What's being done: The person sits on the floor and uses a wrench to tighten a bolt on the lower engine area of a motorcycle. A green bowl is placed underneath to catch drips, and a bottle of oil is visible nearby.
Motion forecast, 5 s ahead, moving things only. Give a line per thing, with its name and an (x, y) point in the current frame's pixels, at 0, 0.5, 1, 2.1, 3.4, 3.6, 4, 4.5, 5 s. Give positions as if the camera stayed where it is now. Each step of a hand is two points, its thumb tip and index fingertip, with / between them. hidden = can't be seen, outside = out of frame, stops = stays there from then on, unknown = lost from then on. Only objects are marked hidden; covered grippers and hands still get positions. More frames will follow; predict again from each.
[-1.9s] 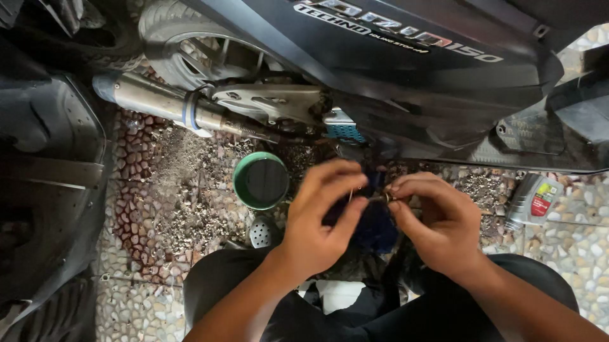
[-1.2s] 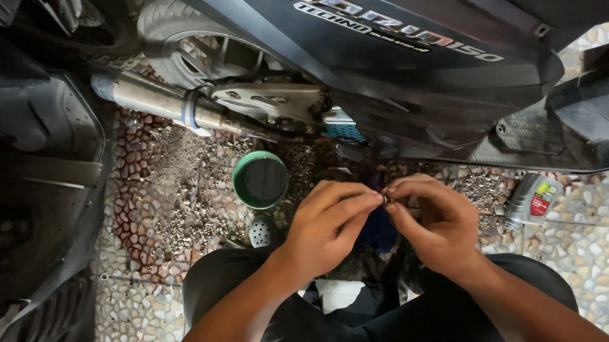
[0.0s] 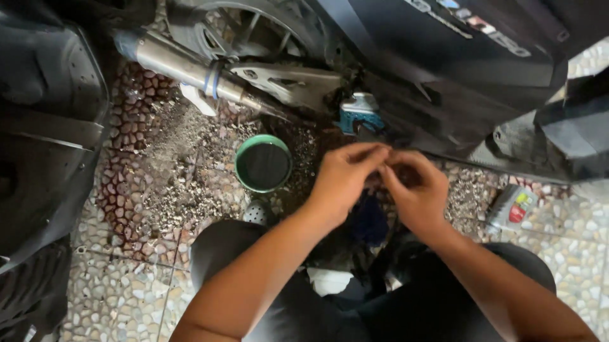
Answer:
silver metal wrench: hidden (345, 192) (345, 192) (345, 192) (356, 190) (356, 193) (352, 177) (358, 147) (352, 145)
left hand: (380, 152)/(387, 148) (354, 143)/(360, 135) (313, 137)/(318, 125) (346, 161)/(349, 151) (349, 124)/(348, 118) (349, 124)/(349, 120) (351, 134)/(349, 127) (347, 138)/(338, 135) (341, 140)/(342, 136)
right hand: (383, 168)/(391, 160) (344, 192)/(345, 184) (307, 273)/(309, 273) (345, 201)/(347, 205) (351, 199)/(356, 203) (353, 201)/(359, 198) (352, 185)/(345, 185) (347, 151)/(352, 146) (342, 141)/(345, 136)

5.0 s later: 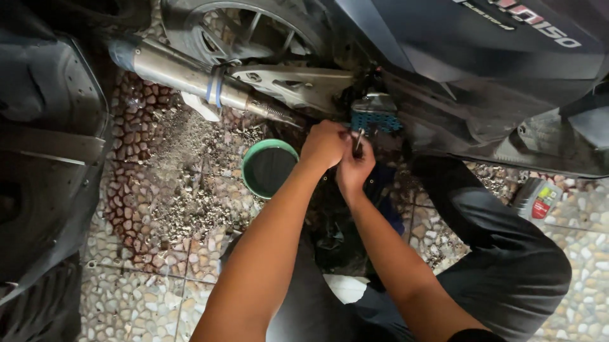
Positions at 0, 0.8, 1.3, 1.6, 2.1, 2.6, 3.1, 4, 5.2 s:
silver metal wrench: (359, 142) (365, 128) (369, 133) (364, 171) (370, 203) (375, 227) (378, 228) stops
left hand: (347, 136)/(348, 133) (362, 116)/(359, 109) (365, 119)/(366, 112) (355, 111)/(360, 105) (350, 115)/(352, 111) (347, 113)/(349, 110) (341, 112)/(344, 106) (355, 117)/(356, 113) (357, 114)/(358, 112)
right hand: (348, 138)/(350, 133) (351, 122)/(361, 115) (363, 120)/(363, 119) (354, 167)/(358, 163) (383, 254)/(381, 250) (371, 232)/(374, 230) (373, 232)/(375, 232) stops

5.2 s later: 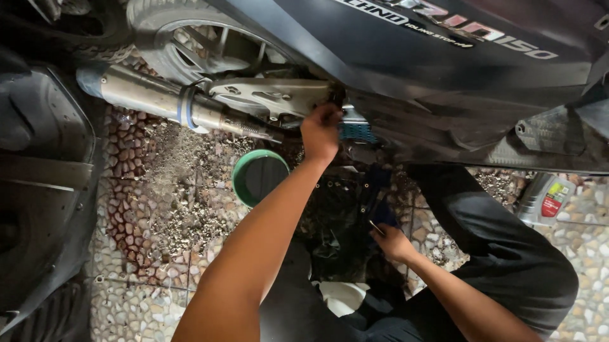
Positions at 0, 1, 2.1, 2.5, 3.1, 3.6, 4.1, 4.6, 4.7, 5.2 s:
silver metal wrench: (377, 228) (379, 227) (376, 227) (377, 227) (376, 226) (378, 225) (382, 225) (380, 196) (378, 181) (362, 135)
right hand: (372, 233)/(376, 231) (374, 232)/(378, 231) (372, 233)/(375, 231) (373, 232)/(376, 229) (373, 231)/(376, 229) (374, 230)/(378, 228) (377, 232)/(382, 229) (377, 201)/(376, 193) (367, 177)/(366, 171) (353, 124)/(350, 125)

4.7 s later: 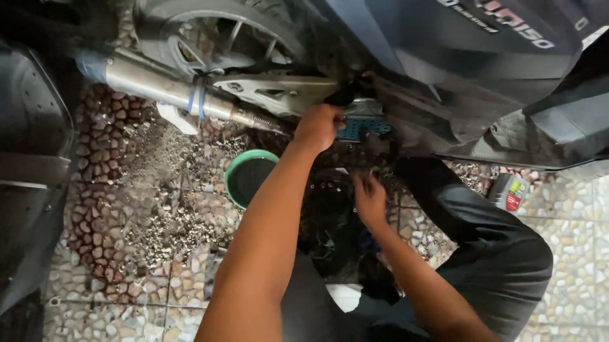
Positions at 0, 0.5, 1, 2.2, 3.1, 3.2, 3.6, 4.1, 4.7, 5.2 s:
silver metal wrench: (367, 182) (357, 139) (353, 133) (350, 209) (342, 205) (342, 204) (341, 205) (341, 204) (340, 204) (338, 209)
left hand: (335, 125)/(342, 120) (333, 124)/(337, 122) (329, 129)/(333, 125) (326, 106)/(326, 101) (331, 106)/(330, 101) (332, 107)/(331, 103) (331, 106)/(332, 102) (330, 105)/(329, 97) (328, 109)/(331, 106) (323, 111)/(324, 111)
right hand: (357, 179)/(356, 175) (349, 129)/(346, 130) (345, 122)/(344, 127) (342, 210)/(336, 212) (335, 207)/(329, 210) (335, 207)/(329, 210) (336, 207)/(329, 210) (335, 206)/(329, 210) (334, 206)/(328, 209) (331, 211)/(326, 215)

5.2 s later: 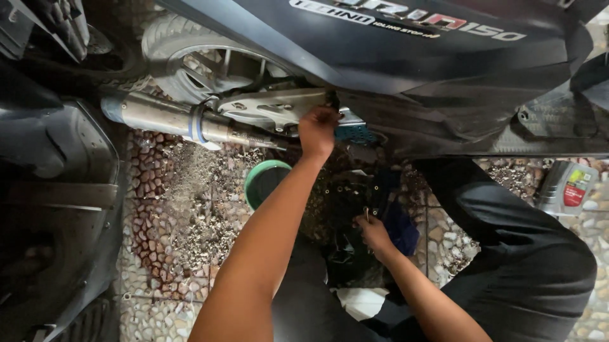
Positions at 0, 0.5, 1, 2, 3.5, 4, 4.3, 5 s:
silver metal wrench: (366, 215) (365, 218) (367, 208) (405, 197) (335, 101) hidden hidden hidden
left hand: (335, 116)/(335, 115) (336, 115)/(333, 114) (330, 112)/(325, 112) (388, 219)/(399, 203) (346, 94)/(337, 101) (341, 95)/(338, 94) (352, 100)/(349, 92) (359, 102)/(345, 94)
right hand: (359, 217)/(354, 221) (358, 220)/(353, 222) (367, 208)/(357, 212) (429, 188)/(425, 187) (449, 206)/(439, 174) (460, 210)/(441, 173) (467, 211)/(446, 174) (462, 192)/(446, 165)

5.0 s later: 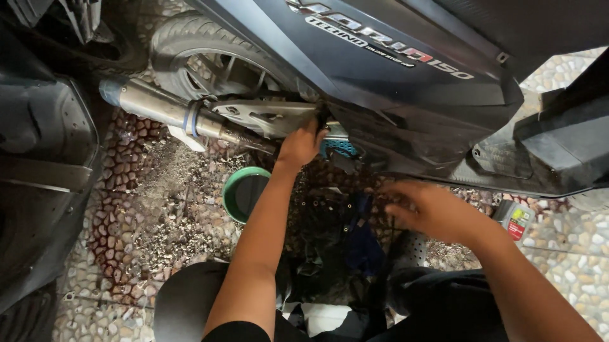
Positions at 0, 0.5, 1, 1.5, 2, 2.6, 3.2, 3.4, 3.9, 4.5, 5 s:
silver metal wrench: hidden hidden hidden hidden (310, 143) (310, 139) (312, 143) (312, 138) (314, 134) (315, 128) (317, 141)
left hand: (324, 131)/(314, 123) (323, 131)/(321, 129) (327, 130)/(319, 125) (323, 131)/(315, 105) (327, 144)/(315, 137) (320, 134)/(319, 140) (325, 137)/(319, 144) (324, 137)/(318, 143) (323, 136)/(317, 132) (326, 136)/(307, 112) (332, 142)/(327, 132)
right hand: (389, 212)/(381, 189) (367, 144)/(369, 123) (381, 108)/(407, 76) (367, 112)/(400, 80) (363, 112)/(396, 81) (365, 110)/(398, 81) (367, 110)/(399, 81) (365, 111)/(397, 82) (366, 113)/(398, 84) (368, 112)/(402, 82) (371, 111)/(405, 82)

